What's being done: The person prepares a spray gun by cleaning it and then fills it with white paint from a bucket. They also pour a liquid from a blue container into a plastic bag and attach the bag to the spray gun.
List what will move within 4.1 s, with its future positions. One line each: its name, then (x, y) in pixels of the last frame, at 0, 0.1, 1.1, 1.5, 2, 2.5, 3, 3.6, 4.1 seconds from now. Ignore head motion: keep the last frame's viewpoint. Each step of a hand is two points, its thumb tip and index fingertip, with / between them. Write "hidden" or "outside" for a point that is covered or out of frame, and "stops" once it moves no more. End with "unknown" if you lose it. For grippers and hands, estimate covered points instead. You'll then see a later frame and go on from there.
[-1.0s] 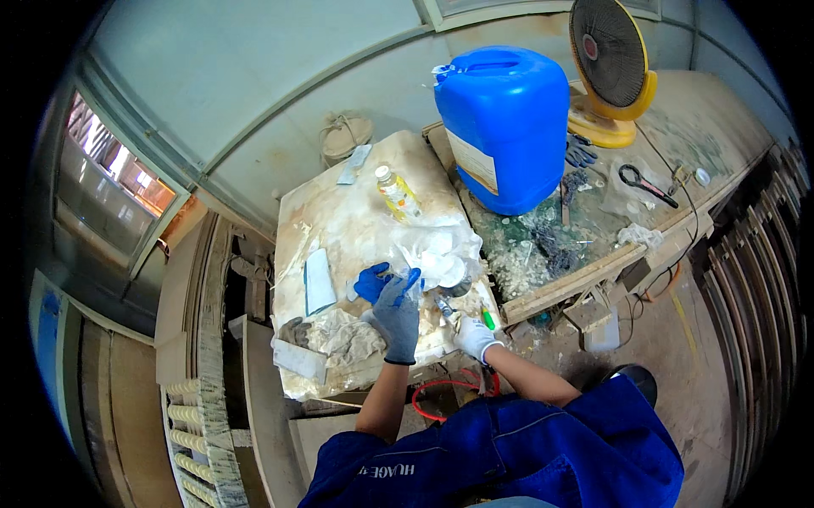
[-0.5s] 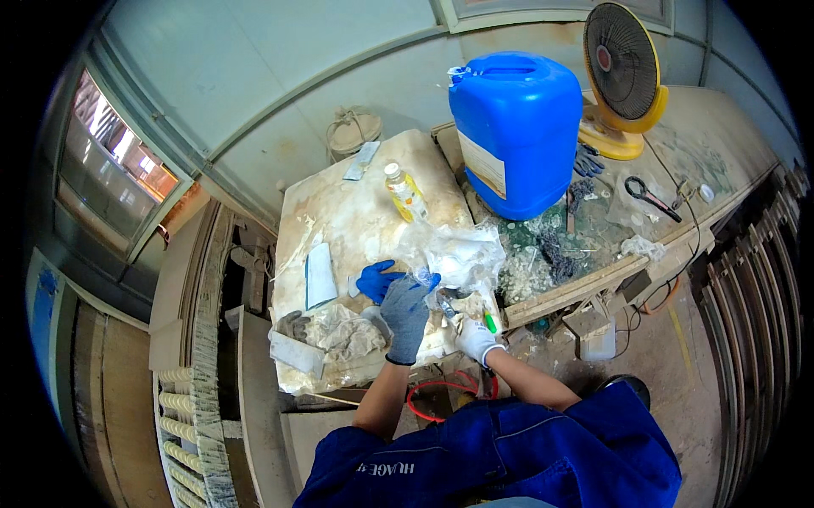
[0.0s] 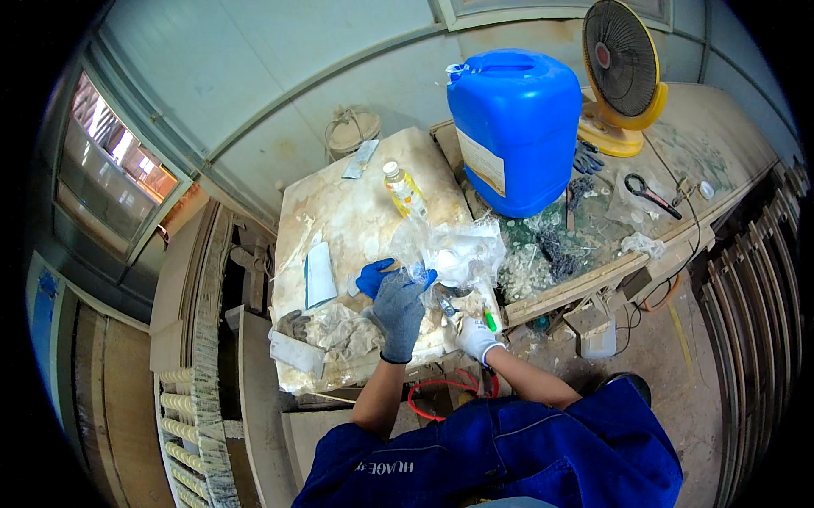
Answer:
clear paint-stained plastic bag: (449, 253) (449, 251) (448, 255) (450, 257) (435, 234) (430, 239) (423, 247) (425, 242) (416, 239)
left hand: (421, 282)/(426, 274) (423, 279)/(426, 272) (413, 280)/(414, 278) (417, 279)/(418, 276) (402, 268)/(403, 257) (408, 274)/(408, 266) (406, 283)/(406, 271) (414, 276)/(412, 264) (402, 274)/(400, 261)

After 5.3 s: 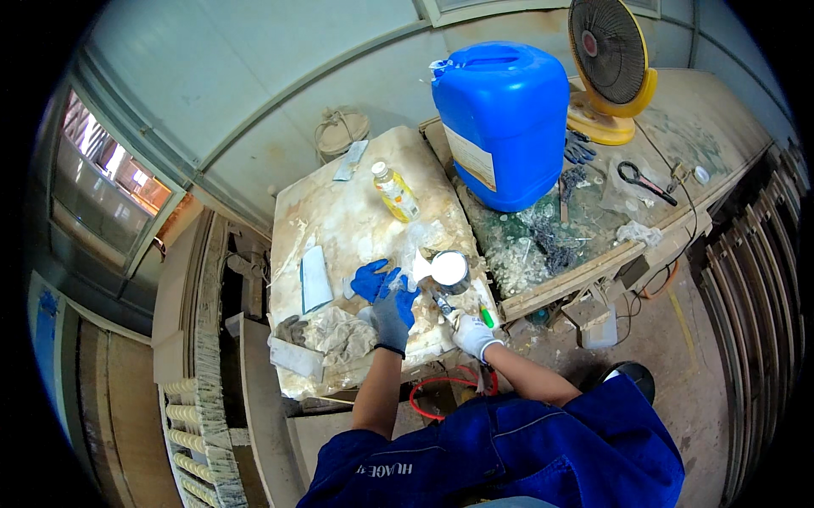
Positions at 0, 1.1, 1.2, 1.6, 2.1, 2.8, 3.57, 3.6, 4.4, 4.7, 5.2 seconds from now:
spray gun with paint cup and red hose: (445, 305) (443, 305) (443, 305) (445, 302) (586, 372) (664, 446) (549, 286) (535, 276) (440, 208) stops
clear paint-stained plastic bag: (421, 250) (428, 251) (421, 251) (397, 239) (609, 289) (629, 397) hidden hidden hidden hidden hidden
left hand: (397, 284)/(397, 274) (416, 289)/(413, 276) (414, 286)/(409, 274) (369, 256)/(395, 263) (578, 297)/(584, 283) (621, 394)/(619, 379) (439, 395)/(445, 392) (430, 395)/(437, 393) (425, 446)/(433, 448) (421, 443)/(429, 445) (386, 381)/(401, 374)
right hand: (454, 330)/(458, 325) (450, 331)/(455, 324) (452, 331)/(456, 322) (453, 331)/(458, 324) (566, 397)/(584, 383) (640, 459)/(643, 457) (544, 325)/(549, 323) (531, 312)/(537, 308) (436, 235)/(441, 238) (442, 228)/(446, 229) (451, 240)/(456, 214)

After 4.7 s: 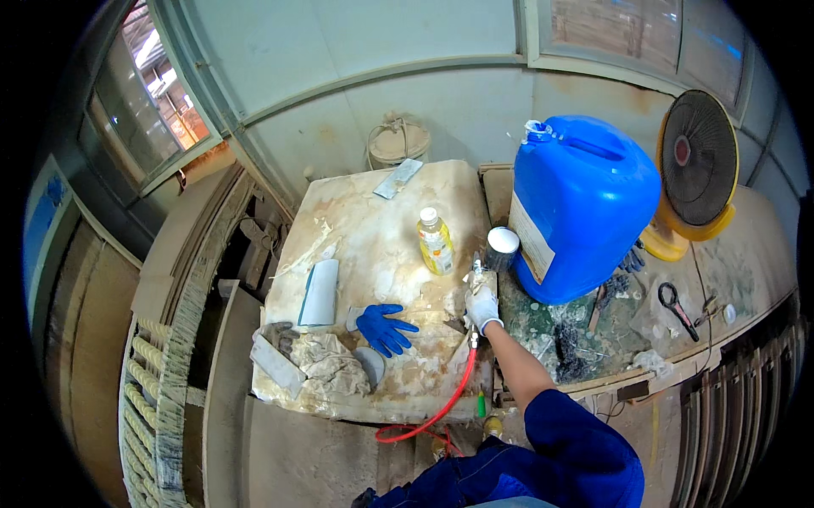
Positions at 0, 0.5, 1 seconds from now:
left hand: (371, 478)/(378, 482) (362, 431)/(378, 426) (425, 458)/(424, 441)
right hand: (469, 292)/(473, 292) (478, 323)/(493, 298) (450, 332)/(450, 342)

